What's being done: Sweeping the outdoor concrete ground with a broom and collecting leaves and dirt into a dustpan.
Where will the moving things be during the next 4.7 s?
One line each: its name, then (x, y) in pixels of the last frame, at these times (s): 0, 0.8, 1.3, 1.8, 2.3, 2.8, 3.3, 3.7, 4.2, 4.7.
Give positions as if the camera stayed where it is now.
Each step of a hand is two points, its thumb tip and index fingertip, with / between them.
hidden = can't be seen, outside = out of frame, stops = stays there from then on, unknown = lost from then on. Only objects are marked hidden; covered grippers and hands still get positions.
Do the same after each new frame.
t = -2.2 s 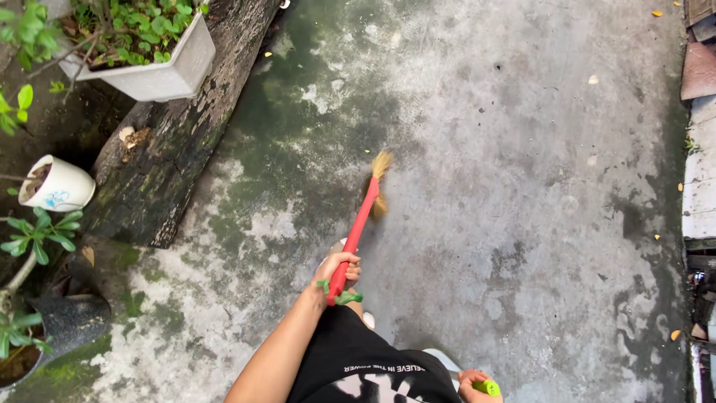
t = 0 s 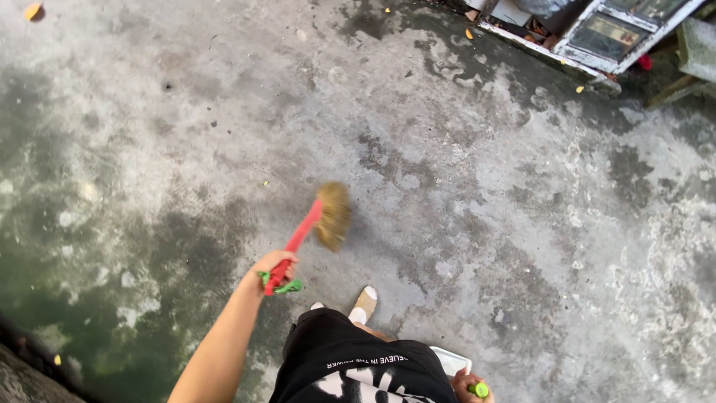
red-handled straw broom: (310, 224) (391, 201) (396, 192) (275, 119) (382, 146) (431, 180) (309, 124) (334, 118) (456, 202) (369, 154)
white dustpan with green-tipped handle: (451, 365) (458, 366) (446, 348) (451, 278) (447, 244) (449, 252) (452, 254) (450, 259) (453, 261) (458, 262)
left hand: (299, 258)/(291, 260) (371, 243)/(361, 243) (376, 209)/(366, 209) (285, 140)/(278, 142) (356, 190)/(348, 191) (413, 210)/(408, 212) (319, 158)/(317, 160) (350, 170)/(347, 173) (436, 225)/(430, 229) (356, 183)/(352, 187)
right hand: (471, 378)/(463, 376) (459, 332)/(452, 326) (439, 353)/(435, 349) (429, 310)/(424, 305) (429, 296)/(427, 295) (443, 303)/(440, 303) (449, 298)/(440, 295) (444, 297)/(436, 293) (452, 310)/(444, 303) (451, 306)/(448, 303)

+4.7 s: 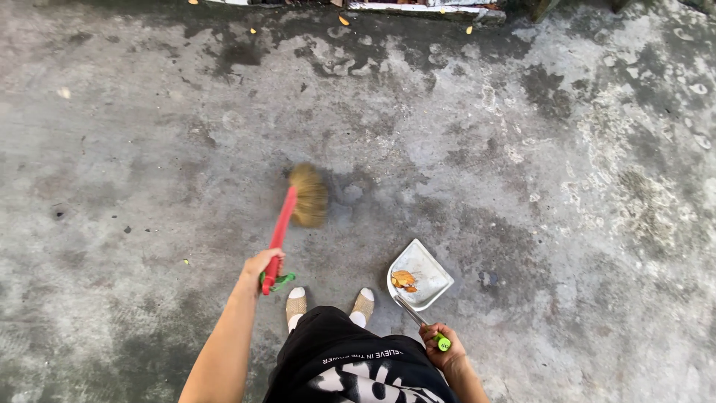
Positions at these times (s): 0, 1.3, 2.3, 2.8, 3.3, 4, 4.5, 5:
red-handled straw broom: (286, 217) (400, 174) (253, 85) (414, 83) (376, 68) (343, 8) outside outside
white dustpan with green-tipped handle: (418, 276) (418, 272) (446, 210) (470, 167) (498, 160) (479, 107) (456, 80) (435, 58)
left hand: (286, 253)/(284, 258) (389, 200)/(386, 204) (269, 130)/(268, 133) (397, 111)/(399, 114) (363, 95)/(361, 102) (350, 46)/(348, 53) (318, 23)/(317, 30) outside
right hand: (429, 324)/(425, 322) (435, 316)/(433, 316) (454, 234)/(450, 232) (477, 192)/(467, 194) (499, 169)/(494, 169) (481, 126)/(475, 126) (456, 90)/(448, 95) (448, 62)/(440, 66)

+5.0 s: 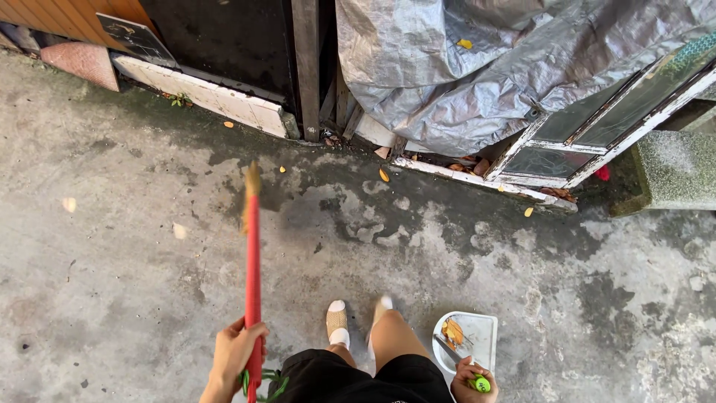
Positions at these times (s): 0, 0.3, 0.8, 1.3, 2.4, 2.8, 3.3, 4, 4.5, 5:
red-handled straw broom: (253, 263) (363, 234) (362, 206) (211, 195) (230, 182) (217, 157) (221, 94) (183, 75) (90, 109) (12, 126)
white dustpan with green-tipped handle: (467, 341) (478, 330) (480, 268) (430, 213) (219, 191) (248, 189) (221, 174) (154, 247) (137, 257) (174, 263)
narrow orange leaf: (384, 175) (384, 175) (315, 167) (149, 149) (9, 258) stops
small yellow leaf: (282, 169) (282, 169) (282, 169) (132, 162) (21, 217) stops
left hand: (265, 326)/(265, 327) (352, 289)/(349, 294) (354, 231)/(353, 236) (243, 225)/(242, 228) (265, 194)/(282, 200) (278, 199)/(290, 198) (242, 225)/(243, 229) (190, 254)/(194, 257) (185, 263)/(191, 263) (222, 237)/(227, 236)
right hand: (481, 364)/(470, 356) (496, 331)/(487, 326) (508, 292)/(491, 292) (448, 253)/(445, 255) (261, 189)/(263, 205) (247, 173)/(254, 184) (283, 103)/(284, 105) (252, 90)/(255, 92) (124, 101)/(128, 96) (62, 62)/(63, 61)

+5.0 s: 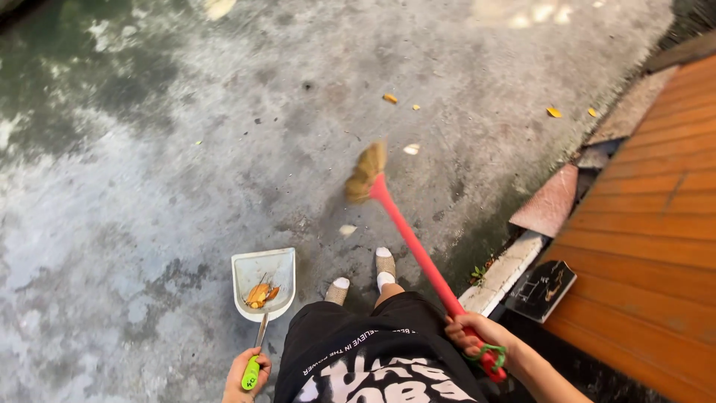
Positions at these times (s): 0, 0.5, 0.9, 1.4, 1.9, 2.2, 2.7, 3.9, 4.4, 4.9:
red-handled straw broom: (411, 241) (359, 247) (438, 179) (313, 212) (342, 177) (371, 137) (184, 174) (187, 69) (195, 85) (239, 13)
white dustpan with green-tipped handle: (264, 283) (266, 337) (276, 325) (290, 316) (272, 316) (235, 281) (192, 255) (148, 229) (85, 158) (77, 119)
left hand: (259, 345)/(257, 350) (270, 382)/(269, 387) (288, 385)/(289, 391) (305, 368)/(306, 375) (284, 352)/(286, 356) (248, 323)/(248, 329) (217, 303)/(220, 306) (156, 263)/(158, 270) (102, 200)/(103, 205) (89, 168)/(88, 172)
right hand: (451, 322)/(454, 321) (405, 268)/(413, 268) (461, 219)/(466, 220) (363, 248)/(375, 246) (379, 209)/(391, 209) (381, 182)/(387, 183) (232, 206)/(244, 201) (230, 119)/(237, 116) (236, 114)/(246, 110) (243, 60)/(251, 60)

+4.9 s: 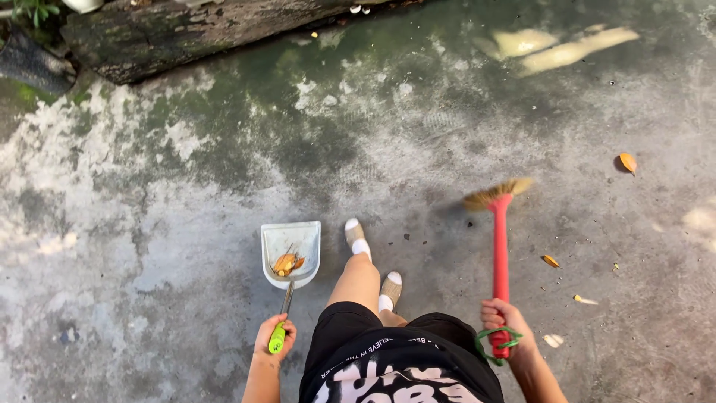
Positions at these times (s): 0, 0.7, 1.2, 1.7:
red-handled straw broom: (500, 249) (391, 132) (530, 137) (476, 17)
white dustpan with green-tipped handle: (291, 253) (297, 209) (312, 119) (362, 73)
left hand: (285, 313)/(282, 316) (285, 235)/(282, 239) (296, 168)/(294, 171) (342, 113)/(339, 117)
right hand: (485, 301)/(494, 307) (408, 174)/(415, 176) (504, 161)/(510, 164) (470, 70)/(478, 74)

